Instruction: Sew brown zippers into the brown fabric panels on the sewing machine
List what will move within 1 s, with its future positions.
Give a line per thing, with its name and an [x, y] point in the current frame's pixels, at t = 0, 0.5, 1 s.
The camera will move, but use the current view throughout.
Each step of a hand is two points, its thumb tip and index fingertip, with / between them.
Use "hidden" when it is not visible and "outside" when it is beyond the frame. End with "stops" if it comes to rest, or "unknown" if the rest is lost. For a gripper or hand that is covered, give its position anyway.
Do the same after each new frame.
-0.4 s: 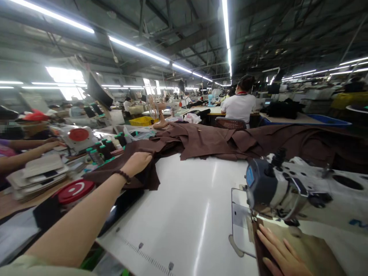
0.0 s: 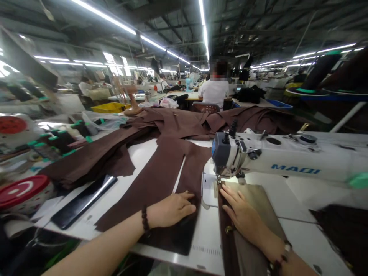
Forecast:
brown fabric panel with slit: [161, 186] [176, 196] [178, 195]
brown zipper with tan pocket lining: [247, 226] [250, 235] [250, 235]
left hand: [195, 204]/[191, 215] [207, 254]/[210, 212] [198, 236]/[211, 225]

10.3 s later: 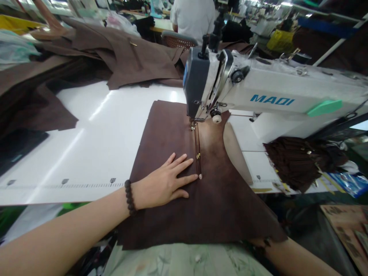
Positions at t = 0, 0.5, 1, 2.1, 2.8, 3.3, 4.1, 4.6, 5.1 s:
brown fabric panel with slit: [193, 188] [193, 187] [192, 185] [186, 173] [183, 156] [182, 146] [181, 142] stops
brown zipper with tan pocket lining: hidden hidden [198, 152] [198, 145] [197, 134] stops
left hand: [188, 193]/[197, 176] [194, 196]/[200, 180] [194, 196]/[199, 181] [196, 186]/[200, 173] [193, 160]/[197, 154] [191, 148]/[195, 144] [192, 154]/[197, 145] [193, 157]/[198, 146] [194, 158]/[199, 146]

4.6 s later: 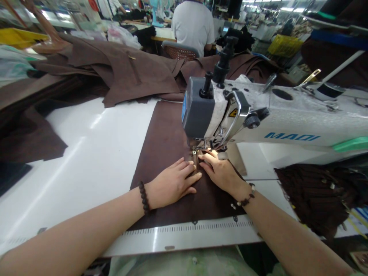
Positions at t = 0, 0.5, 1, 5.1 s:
brown fabric panel with slit: [181, 169] [181, 167] [182, 165] [235, 160]
brown zipper with tan pocket lining: [197, 163] [197, 161] [197, 159] [220, 205]
left hand: [196, 191]/[201, 176] [197, 192]/[202, 175] [196, 186]/[202, 172] [184, 153]/[195, 154]
right hand: [202, 163]/[198, 159] [202, 163]/[197, 155] [202, 159]/[197, 153] [219, 203]/[210, 189]

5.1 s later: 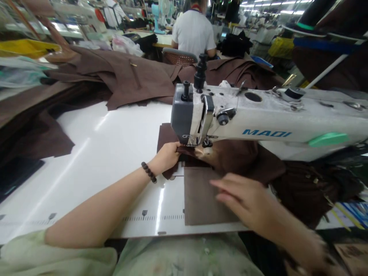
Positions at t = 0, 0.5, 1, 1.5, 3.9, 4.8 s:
brown fabric panel with slit: [224, 157] [229, 161] [234, 158] [223, 165] [201, 171] [197, 169]
brown zipper with tan pocket lining: [207, 195] [212, 198] hidden hidden [199, 153] [197, 151]
left hand: [178, 151]/[188, 152] [187, 164]/[190, 159] [190, 155]/[189, 161] [190, 162]/[187, 164] [192, 173]/[188, 155] [192, 171]/[188, 153]
right hand: [206, 194]/[199, 182] [191, 189]/[190, 166] unknown

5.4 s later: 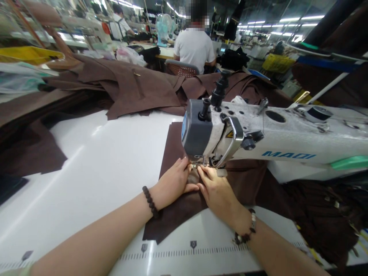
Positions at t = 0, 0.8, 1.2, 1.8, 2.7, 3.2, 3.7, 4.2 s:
brown fabric panel with slit: [204, 188] [205, 189] [221, 215] [208, 221] [213, 223] [220, 240] [235, 228] [229, 221]
brown zipper with tan pocket lining: [204, 167] [205, 167] [206, 177] [198, 179] [200, 182] [204, 195] [202, 193] [201, 196]
left hand: [199, 188]/[194, 168] [198, 185]/[194, 167] [193, 184]/[192, 174] [195, 197]/[199, 179] [191, 249]/[199, 222] outside/[211, 265] outside/[212, 271] outside
right hand: [201, 182]/[197, 169] [201, 181]/[203, 166] [216, 196]/[209, 191] [205, 185]/[198, 171] [218, 195]/[201, 189] outside/[212, 251] outside/[230, 244] outside/[216, 270]

